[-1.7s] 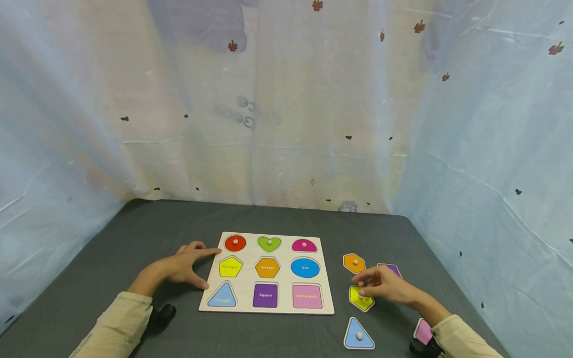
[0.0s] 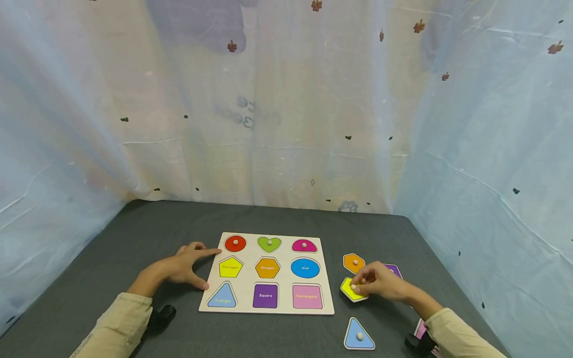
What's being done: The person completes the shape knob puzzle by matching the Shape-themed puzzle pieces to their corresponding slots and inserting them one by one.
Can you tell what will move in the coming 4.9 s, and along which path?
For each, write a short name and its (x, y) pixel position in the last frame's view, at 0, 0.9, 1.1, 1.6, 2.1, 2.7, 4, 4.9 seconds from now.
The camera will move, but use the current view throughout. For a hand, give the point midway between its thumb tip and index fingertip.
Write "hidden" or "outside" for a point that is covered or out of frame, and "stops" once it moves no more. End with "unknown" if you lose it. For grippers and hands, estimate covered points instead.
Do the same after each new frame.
yellow pentagon puzzle piece: (354, 289) (328, 276) (321, 273) (308, 268) (292, 265) (275, 261) (235, 263) (230, 266)
right hand: (350, 291) (325, 277) (317, 274) (304, 270) (287, 266) (270, 261) (230, 263) (223, 267)

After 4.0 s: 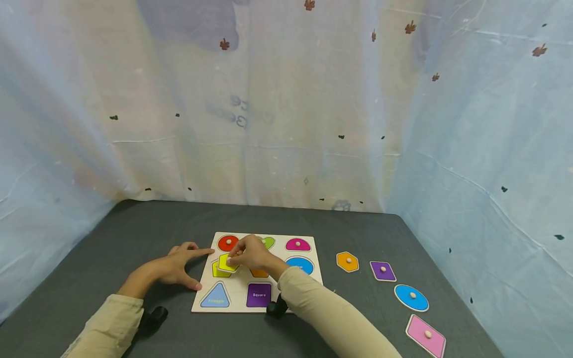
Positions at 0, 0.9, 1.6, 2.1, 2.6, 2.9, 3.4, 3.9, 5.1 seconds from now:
right hand: (224, 263) (217, 267) (216, 268) (219, 262) (236, 253) (249, 251) (275, 248) (293, 247) (338, 250)

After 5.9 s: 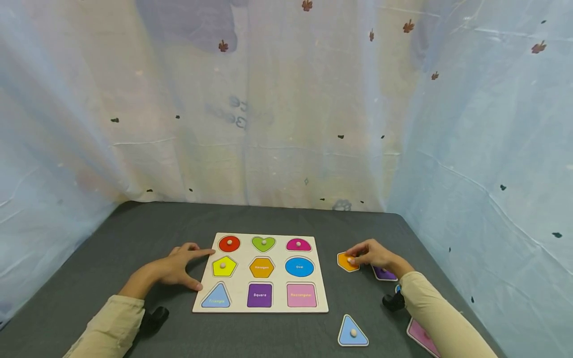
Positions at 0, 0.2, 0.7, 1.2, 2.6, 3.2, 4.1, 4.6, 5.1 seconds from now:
orange hexagon puzzle piece: (348, 262) (348, 262) (347, 258) (342, 253) (299, 248) (279, 254) (263, 264) stops
right hand: (345, 260) (345, 261) (344, 258) (339, 254) (297, 249) (276, 255) (260, 265) stops

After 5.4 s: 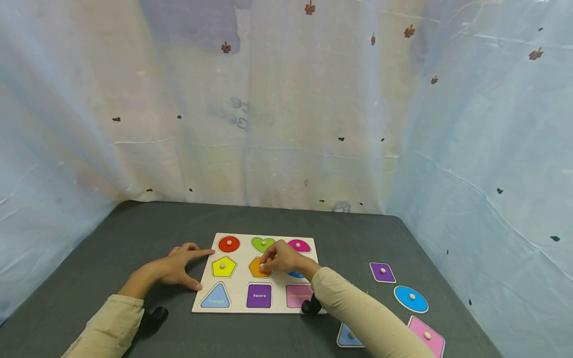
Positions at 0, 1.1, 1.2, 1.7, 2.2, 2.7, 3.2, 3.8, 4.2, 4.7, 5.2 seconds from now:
right hand: (257, 268) (268, 257) (270, 256) (283, 257) (301, 260) (321, 263) (346, 268) (381, 277) (404, 289) (411, 298) (411, 298)

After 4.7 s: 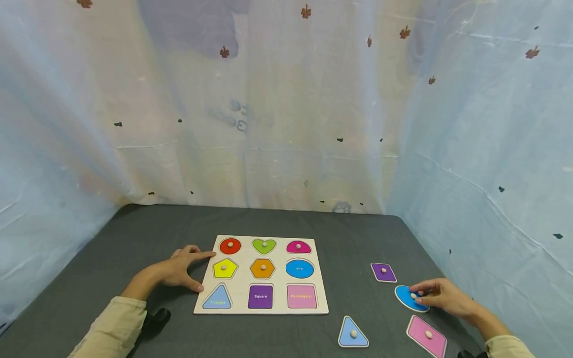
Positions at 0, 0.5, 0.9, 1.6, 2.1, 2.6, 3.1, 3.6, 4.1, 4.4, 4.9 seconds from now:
blue oval puzzle piece: (413, 298) (412, 298) (410, 290) (393, 274) (376, 267) (358, 264) (339, 261) (326, 260) (314, 260) (308, 262) (300, 265)
right hand: (412, 297) (412, 298) (408, 289) (393, 273) (375, 267) (358, 263) (337, 260) (323, 259) (312, 258) (306, 261) (299, 264)

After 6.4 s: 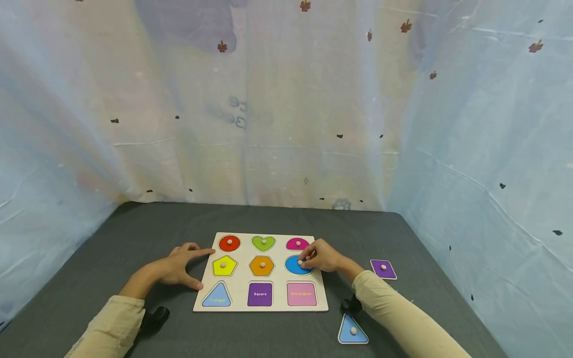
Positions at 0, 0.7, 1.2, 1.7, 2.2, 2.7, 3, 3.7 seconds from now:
right hand: (297, 265) (302, 258) (314, 262) (328, 280) (343, 321) (346, 336) (347, 336) (349, 332)

